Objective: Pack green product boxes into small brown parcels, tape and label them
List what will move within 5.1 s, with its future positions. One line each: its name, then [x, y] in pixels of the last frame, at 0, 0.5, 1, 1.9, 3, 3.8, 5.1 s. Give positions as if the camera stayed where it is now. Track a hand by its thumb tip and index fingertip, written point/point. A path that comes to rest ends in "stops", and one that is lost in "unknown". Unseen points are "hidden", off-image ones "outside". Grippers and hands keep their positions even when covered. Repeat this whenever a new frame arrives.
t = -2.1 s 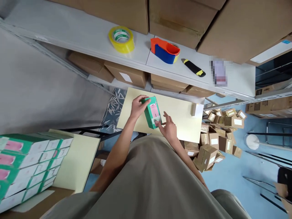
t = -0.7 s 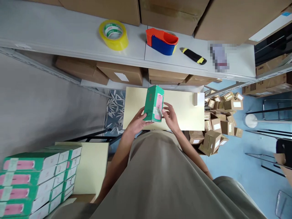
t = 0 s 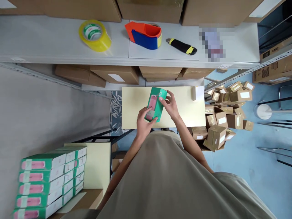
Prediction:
green product box with pink picture: [156, 105] [161, 106] [159, 105] [157, 105] [155, 112] [158, 113] [134, 101]
left hand: [158, 118]/[152, 108] [154, 118]/[153, 114] [155, 119]/[148, 111] [144, 115]/[143, 115] [154, 115]/[155, 115] [161, 99]/[161, 97] [125, 114]/[127, 117]
right hand: [160, 97]/[165, 89] [165, 97]/[168, 90] [165, 97]/[167, 92] [167, 96]/[167, 94] [155, 118]/[153, 113] [160, 115]/[154, 122] [129, 102]/[130, 95]

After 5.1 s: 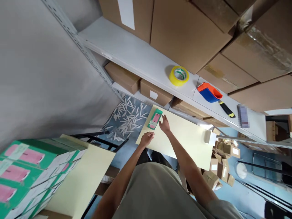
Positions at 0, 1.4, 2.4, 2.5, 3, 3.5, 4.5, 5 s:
small brown cardboard parcel box: hidden outside outside hidden [42, 215] [181, 155] [188, 147] [190, 146]
left hand: [156, 133]/[154, 135] outside outside outside outside unknown
right hand: [159, 122]/[160, 116] outside outside outside outside/[143, 208] [210, 174]/[211, 163] [202, 157]/[196, 151] [201, 150]/[197, 143]

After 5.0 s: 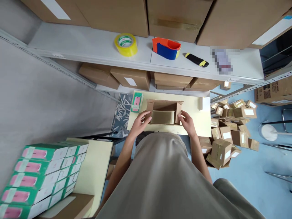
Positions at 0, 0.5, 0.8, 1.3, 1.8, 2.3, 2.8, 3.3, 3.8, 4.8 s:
small brown cardboard parcel box: [164, 113] [164, 112] [164, 113] [164, 114] [164, 115] [162, 111] [161, 106] stops
orange and blue tape dispenser: [167, 48] [167, 48] [167, 48] [167, 48] [167, 48] [167, 48] [167, 48] [163, 49] [166, 102] [161, 122]
left hand: [151, 118]/[151, 112] [156, 124]/[152, 114] [153, 118]/[148, 103] [150, 112]/[148, 110] [150, 111]/[152, 111] [150, 107]/[147, 105] [153, 92]/[153, 89] [164, 70]/[166, 70] [160, 113]/[159, 111] [157, 111]/[155, 111]
right hand: [179, 114]/[178, 110] [176, 114]/[179, 110] [181, 111]/[185, 105] unknown

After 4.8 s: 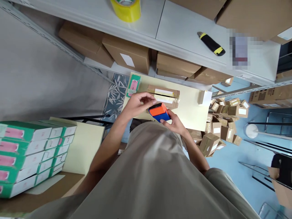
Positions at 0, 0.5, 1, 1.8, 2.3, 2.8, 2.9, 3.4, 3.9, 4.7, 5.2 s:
orange and blue tape dispenser: [160, 113] [161, 111] [164, 102] [163, 100] [161, 110] [173, 113] [172, 112] [168, 104] [165, 96] [164, 97] [201, 101]
left hand: [159, 101]/[156, 101] [155, 100]/[151, 102] [152, 93]/[150, 97] [151, 92]/[150, 96] [151, 95]/[148, 99] [141, 92]/[137, 95] [134, 90]/[130, 94] [142, 92]/[141, 95] [143, 91]/[141, 94] [152, 85]/[152, 86] [154, 85]/[151, 88]
right hand: [160, 120]/[161, 115] [162, 116]/[166, 116] [164, 105]/[171, 107] [162, 103]/[171, 105] [160, 116]/[165, 110] [166, 118]/[175, 117] [166, 119]/[176, 118] [165, 107]/[176, 111] [162, 98]/[171, 99] [159, 99]/[167, 100] [194, 104]/[202, 107]

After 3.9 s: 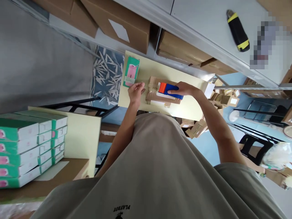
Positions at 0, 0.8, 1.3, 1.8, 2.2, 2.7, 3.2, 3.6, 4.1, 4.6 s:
small brown cardboard parcel box: [162, 95] [167, 96] [169, 93] [170, 93] [170, 92] [171, 93] [173, 90] [165, 96] [174, 90] [166, 98]
orange and blue tape dispenser: [170, 91] [168, 92] [204, 99] [185, 97] [187, 99] [188, 102] stops
left hand: [144, 82]/[142, 84] [156, 76]/[154, 76] [157, 77]/[153, 78] [157, 76]/[153, 77] [158, 77]/[152, 74] [160, 87]/[152, 85] [156, 94]/[151, 88] [147, 99]/[147, 97] [148, 80]/[148, 84] [157, 108]/[157, 92]
right hand: [166, 94]/[176, 94] [164, 95]/[171, 95] [198, 101]/[204, 104] [183, 99]/[187, 100] [185, 101]/[186, 101] [181, 94]/[181, 95] [183, 97]/[181, 92] [173, 104]/[174, 103] [192, 98]/[183, 95] [168, 102]/[179, 98]

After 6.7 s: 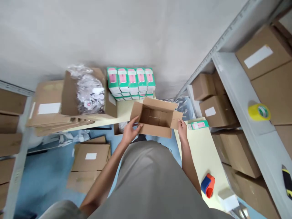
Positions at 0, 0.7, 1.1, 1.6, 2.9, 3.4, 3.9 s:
small brown cardboard parcel box: [156, 117] [129, 102] [131, 102] [124, 95] [124, 95] [124, 95] [129, 101]
small crumpled white paper wad: hidden hidden [99, 92] [122, 93] [128, 97] [133, 102] [136, 105]
crumpled white paper wad: hidden hidden hidden hidden hidden [118, 98] [124, 103]
left hand: [143, 123]/[139, 116] [118, 117]/[119, 112] [99, 95]/[97, 89] [123, 95]/[121, 90] unknown
right hand: [179, 119]/[176, 123] [150, 99]/[153, 104] [149, 98]/[152, 103] [133, 98]/[136, 95] [129, 104]/[132, 98] [133, 103]/[135, 97] [147, 103]/[148, 105]

